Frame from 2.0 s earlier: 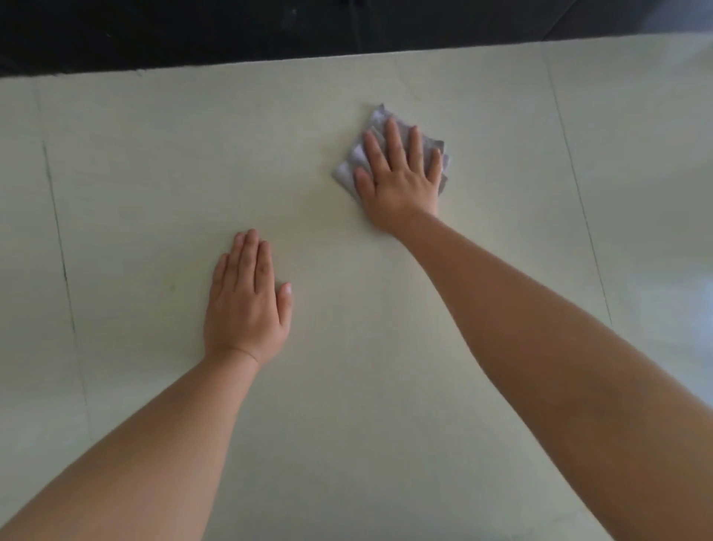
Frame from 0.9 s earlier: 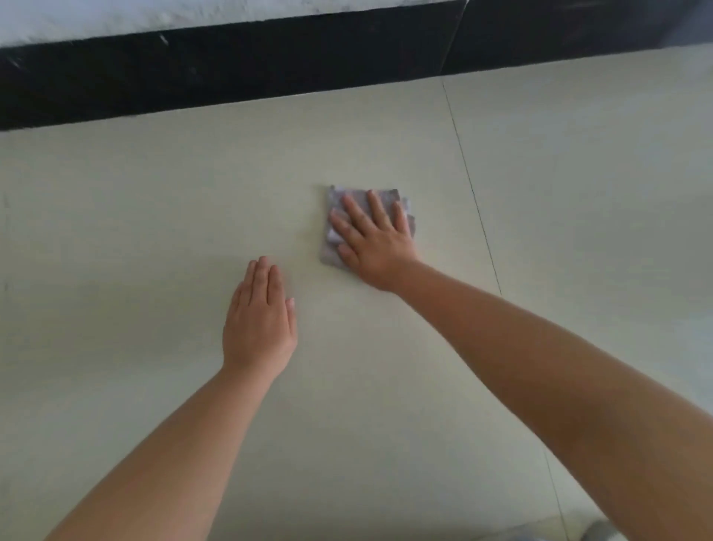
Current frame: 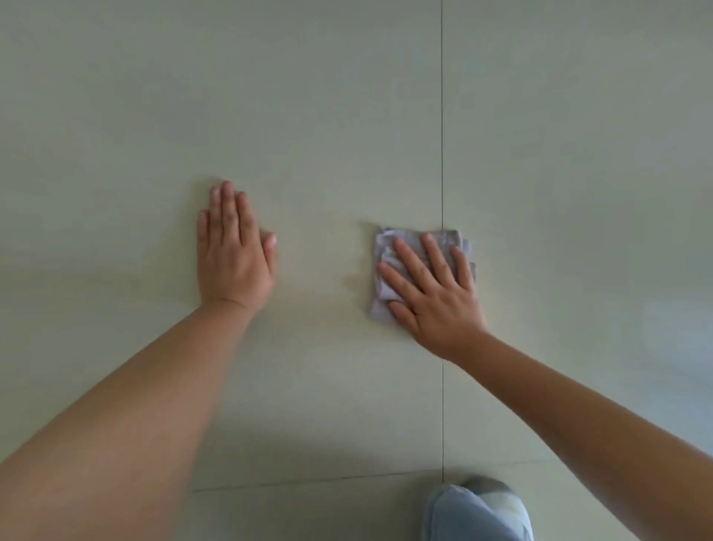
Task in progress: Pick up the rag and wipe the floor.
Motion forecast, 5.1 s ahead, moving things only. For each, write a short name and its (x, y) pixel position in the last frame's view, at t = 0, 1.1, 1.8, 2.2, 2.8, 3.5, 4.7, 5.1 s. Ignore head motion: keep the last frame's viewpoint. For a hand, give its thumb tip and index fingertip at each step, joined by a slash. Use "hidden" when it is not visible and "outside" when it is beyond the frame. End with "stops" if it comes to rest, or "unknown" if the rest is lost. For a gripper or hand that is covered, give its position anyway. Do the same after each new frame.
folded gray rag: (422, 276) (460, 330) (515, 175) (612, 130) (669, 128) (535, 332) (694, 222) (627, 57)
left hand: (271, 235)/(234, 204) (396, 258)/(386, 209) (418, 190)/(388, 160) (414, 189)/(389, 162) (416, 187)/(388, 159) (421, 190)/(398, 150) (556, 193)/(528, 165) (557, 190)/(540, 153)
right hand: (392, 286)/(391, 265) (439, 344)/(426, 323) (477, 181)/(482, 144) (583, 115)/(610, 87) (648, 111)/(677, 88) (550, 348)/(530, 313) (661, 222)/(634, 213) (594, 63)/(603, 20)

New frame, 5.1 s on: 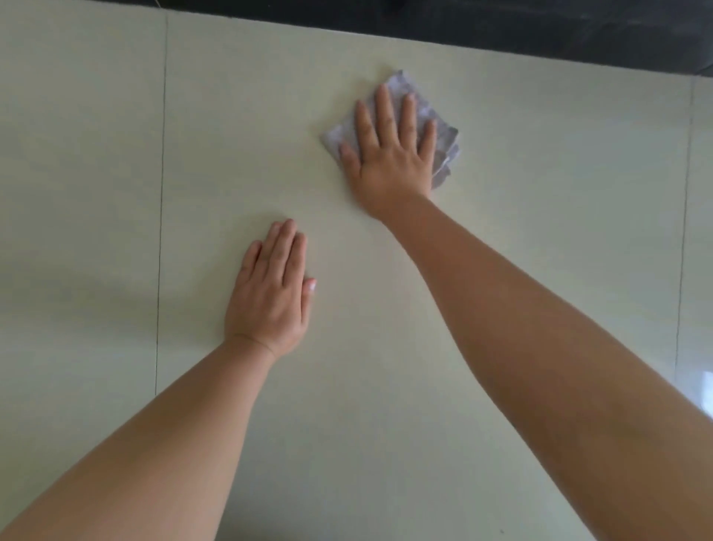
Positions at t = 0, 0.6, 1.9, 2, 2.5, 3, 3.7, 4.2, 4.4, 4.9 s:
folded gray rag: (391, 135) (555, 372) (692, 331) (642, 258) (690, 346) (605, 381) (602, 381) (595, 382) (613, 429) (665, 331)
left hand: (307, 273)/(292, 231) (315, 276)/(289, 229) (439, 267)/(417, 229) (437, 265)/(418, 229) (437, 265)/(419, 227) (433, 272)/(408, 237) (503, 319)/(509, 265) (507, 320)/(518, 265) (521, 321)/(502, 273) (608, 267)/(562, 223)
right hand: (348, 140)/(365, 95) (514, 353)/(541, 325) (668, 298)/(702, 286) (620, 232)/(652, 212) (674, 307)/(712, 302) (565, 370)/(562, 350) (566, 376)/(553, 357) (556, 405)/(572, 361) (593, 442)/(586, 409) (653, 329)/(632, 296)

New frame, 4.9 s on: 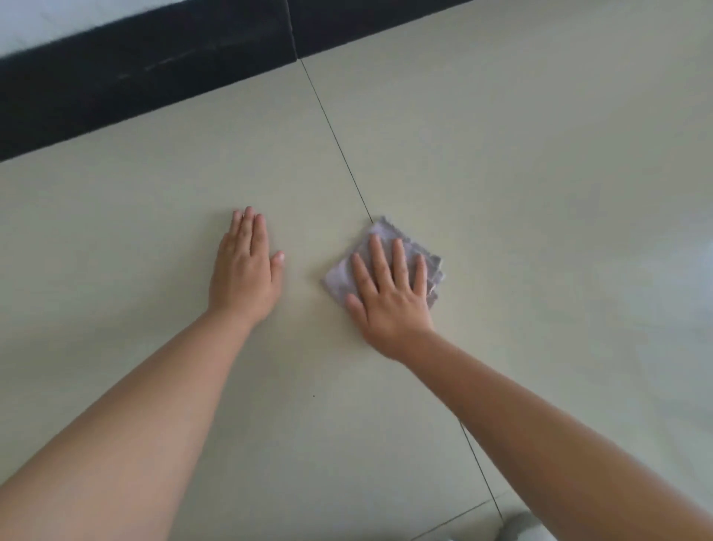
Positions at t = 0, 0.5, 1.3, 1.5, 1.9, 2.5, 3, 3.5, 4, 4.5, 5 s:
folded gray rag: (383, 276) (475, 147) (358, 202) (509, 281) (512, 280) (619, 299) (491, 224) (535, 153) (519, 314) (650, 334) (614, 150)
left hand: (278, 250)/(250, 226) (277, 249)/(256, 228) (277, 251)/(257, 230) (275, 254)/(253, 240) (300, 334)/(288, 317) (396, 226)/(351, 204) (387, 232)/(349, 215) (388, 229)/(349, 212) (387, 228)/(353, 198) (425, 237)/(391, 203) (513, 176)/(466, 158)
right hand: (348, 284)/(357, 255) (442, 144)/(460, 116) (333, 219)/(332, 199) (473, 298)/(479, 285) (472, 302)/(469, 265) (583, 303)/(580, 278) (466, 234)/(456, 222) (502, 154)/(509, 125) (531, 365)/(492, 315) (638, 341)/(614, 326) (586, 161)/(580, 134)

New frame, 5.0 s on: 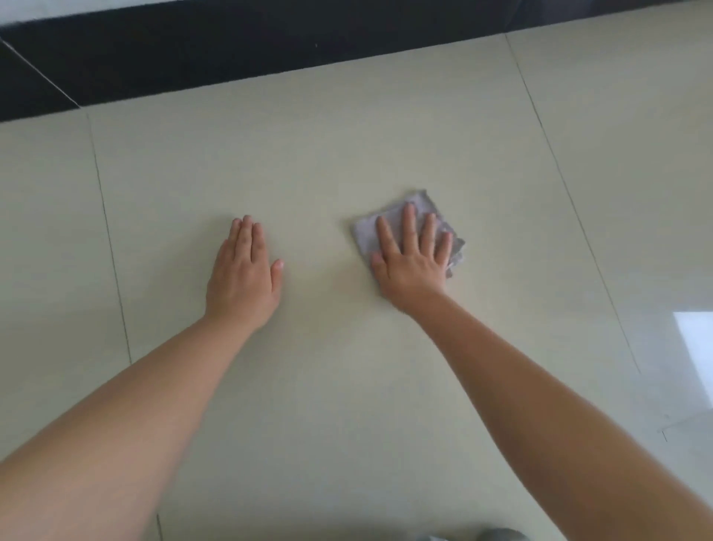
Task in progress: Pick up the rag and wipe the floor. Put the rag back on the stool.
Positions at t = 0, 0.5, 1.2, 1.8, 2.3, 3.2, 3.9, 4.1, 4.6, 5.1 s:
folded gray rag: (409, 240) (517, 184) (506, 223) (632, 360) (542, 284) (572, 249) outside hidden hidden hidden
left hand: (277, 257)/(247, 229) (280, 255)/(253, 240) (281, 252)/(252, 231) (373, 252)/(354, 233) (407, 243)/(382, 225) (408, 246)/(382, 226) (518, 423)/(503, 360) unknown
right hand: (375, 248)/(384, 217) (490, 168)/(507, 148) (475, 215)/(491, 191) (601, 336)/(616, 319) (510, 282)/(506, 275) (545, 247)/(547, 227) outside unknown

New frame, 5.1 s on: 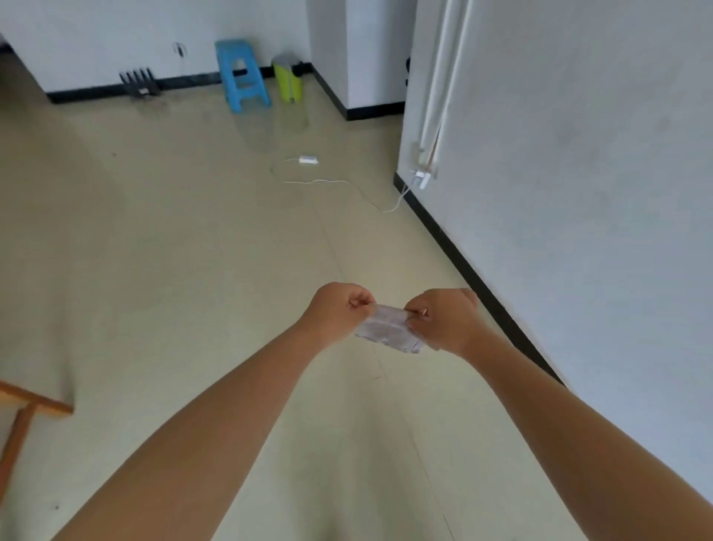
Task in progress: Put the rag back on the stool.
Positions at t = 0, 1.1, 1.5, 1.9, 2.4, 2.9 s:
folded gray rag: (393, 329) (193, 37) (179, 3) outside outside outside
left hand: (366, 306)/(370, 309) (169, 13)/(173, 19) outside outside outside outside
right hand: (418, 307)/(414, 323) (198, 19)/(203, 27) outside outside outside outside

